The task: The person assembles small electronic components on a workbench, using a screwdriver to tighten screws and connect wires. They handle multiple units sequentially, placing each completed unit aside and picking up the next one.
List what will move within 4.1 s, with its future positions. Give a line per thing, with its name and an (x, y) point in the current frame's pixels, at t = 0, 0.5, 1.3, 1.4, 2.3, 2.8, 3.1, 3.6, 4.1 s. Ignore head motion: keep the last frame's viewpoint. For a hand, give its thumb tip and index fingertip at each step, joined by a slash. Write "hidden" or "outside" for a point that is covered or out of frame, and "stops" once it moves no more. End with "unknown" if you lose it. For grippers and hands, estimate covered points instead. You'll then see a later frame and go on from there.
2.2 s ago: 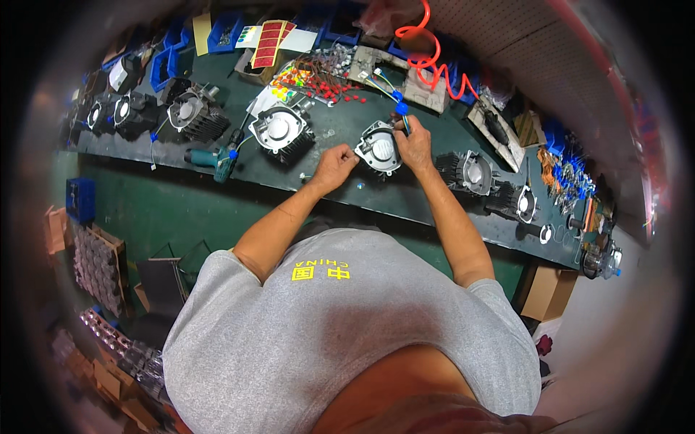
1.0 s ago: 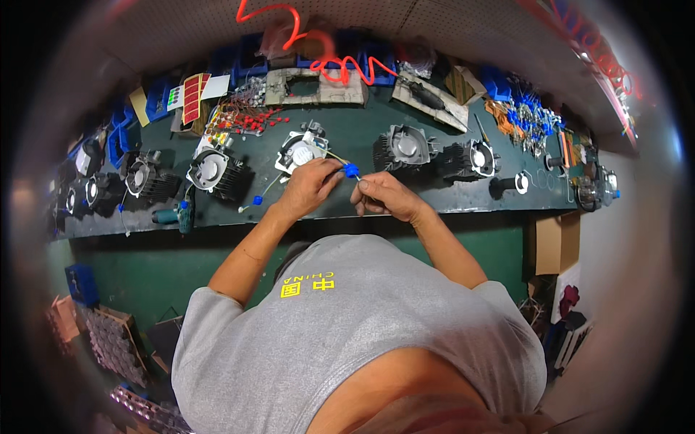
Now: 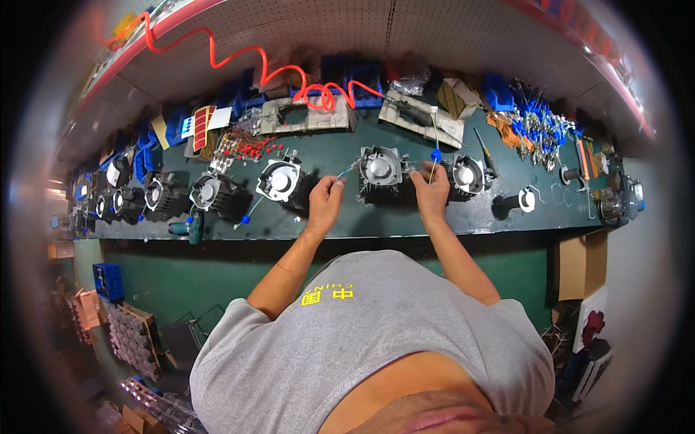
sensor wire with blue connector: (338, 178) (331, 182) (343, 200) (343, 199) (343, 218) (345, 218) (343, 217) hidden hidden
sensor wire with blue connector: (437, 156) (419, 153) (390, 140) stops
left hand: (339, 182)/(343, 181) (330, 183)/(338, 187) (345, 196)/(350, 201) (345, 197)/(351, 201) (348, 192)/(353, 197) (350, 187)/(357, 194) (352, 185)/(358, 193) (352, 189)/(349, 189) (354, 188)/(351, 187)
right hand: (413, 171)/(423, 165) (401, 170)/(416, 163) (389, 164)/(393, 151) stops

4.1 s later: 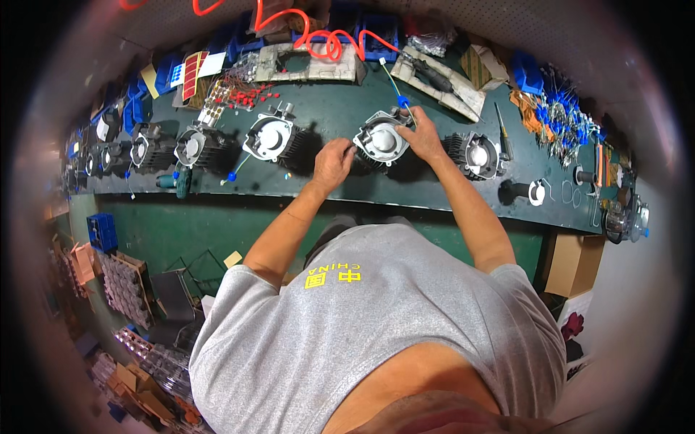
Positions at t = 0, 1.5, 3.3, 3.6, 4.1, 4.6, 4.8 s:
sensor wire with blue connector: hidden (343, 183) (343, 188) (309, 166) hidden hidden hidden
left hand: (354, 149)/(350, 148) (355, 147)/(362, 155) (360, 152)/(363, 159) (358, 155)/(352, 159) stops

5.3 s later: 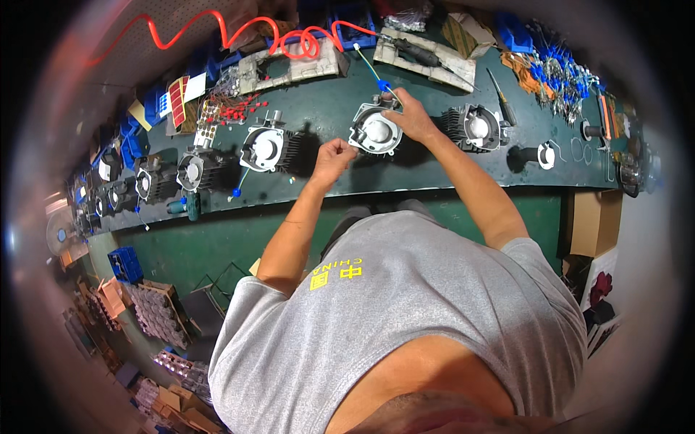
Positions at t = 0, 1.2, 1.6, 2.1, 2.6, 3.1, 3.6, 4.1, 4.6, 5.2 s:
finned aluminium housing: (477, 127) (477, 127) (477, 127) (477, 127) (470, 125) (464, 123) (457, 125) (460, 126) stops
sensor wire with blue connector: (383, 86) (387, 81) (414, 102) (383, 170) (414, 182) (400, 184) (428, 153) (432, 149) (435, 169) (407, 176)
left hand: (355, 149)/(352, 154) (347, 148)/(347, 156) (320, 140)/(324, 129) (442, 165)/(430, 150) (416, 184)/(417, 187) (401, 188)/(403, 186) (430, 155)/(430, 155) (437, 147)/(438, 146) (444, 140)/(444, 143) (443, 138)/(437, 139)
right hand: (384, 113)/(386, 97) (384, 102)/(390, 95) (421, 118)/(420, 121) (429, 178)/(425, 164) (486, 127)/(509, 117) (485, 116)/(494, 98) (474, 112)/(475, 92) stops

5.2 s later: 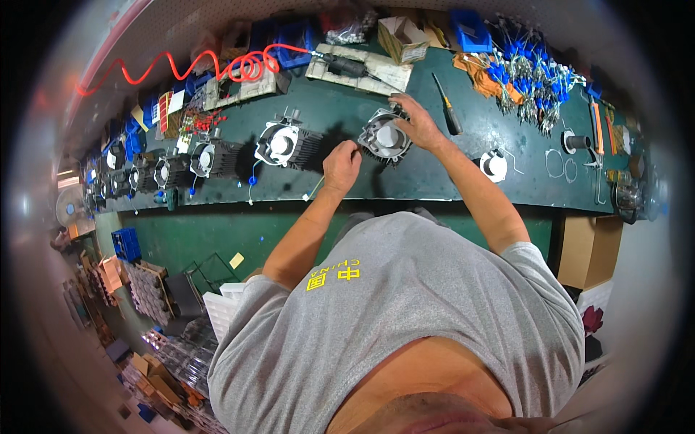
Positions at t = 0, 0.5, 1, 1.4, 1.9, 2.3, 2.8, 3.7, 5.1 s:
sensor wire with blue connector: (318, 184) (346, 178) (352, 179) (353, 172) (353, 173) (352, 174) (351, 173) (349, 171) hidden
left hand: (359, 148)/(354, 149) (358, 149)/(362, 154) (363, 147)/(369, 155) (367, 145)/(369, 151) (365, 148)/(361, 149) (370, 147)/(368, 151) (368, 149)/(363, 148) stops

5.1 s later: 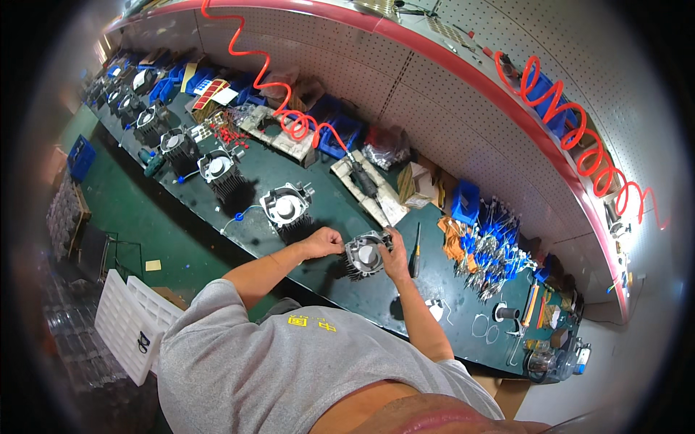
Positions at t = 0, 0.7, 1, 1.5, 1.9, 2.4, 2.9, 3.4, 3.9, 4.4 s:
sensor wire with blue connector: hidden hidden hidden (319, 266) (321, 268) (323, 271) (320, 269) (323, 272) (297, 255) (318, 264)

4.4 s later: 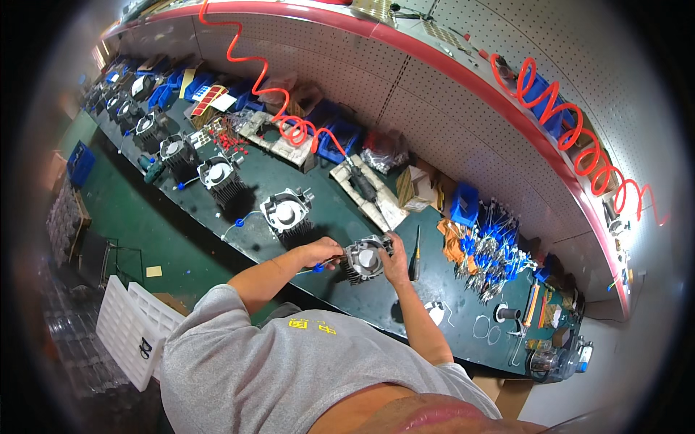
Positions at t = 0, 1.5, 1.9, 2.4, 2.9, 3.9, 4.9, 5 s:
finned aluminium housing: (366, 259) (365, 259) (365, 258) (364, 256) (366, 258) (363, 260) (339, 269) (339, 269)
sensor wire with blue connector: (318, 268) (342, 262) (319, 242) (316, 260) (336, 251) (316, 261) stops
black and yellow screwdriver: (416, 254) (416, 254) (416, 254) (416, 254) (416, 254) (416, 254) (303, 182) (291, 174)
left hand: (345, 253)/(343, 257) (337, 268)/(337, 271) (315, 241)/(314, 249) (311, 245)/(310, 234) (340, 256)/(337, 258) (242, 311)/(240, 310) (193, 315)/(197, 316) (193, 318)/(197, 319)
right hand: (381, 250)/(388, 233) (380, 251)/(387, 233) (380, 250)/(386, 233) (379, 251)/(386, 235) (377, 251)/(384, 234) (377, 246)/(389, 227) (283, 198)/(283, 184) (272, 186)/(271, 173)

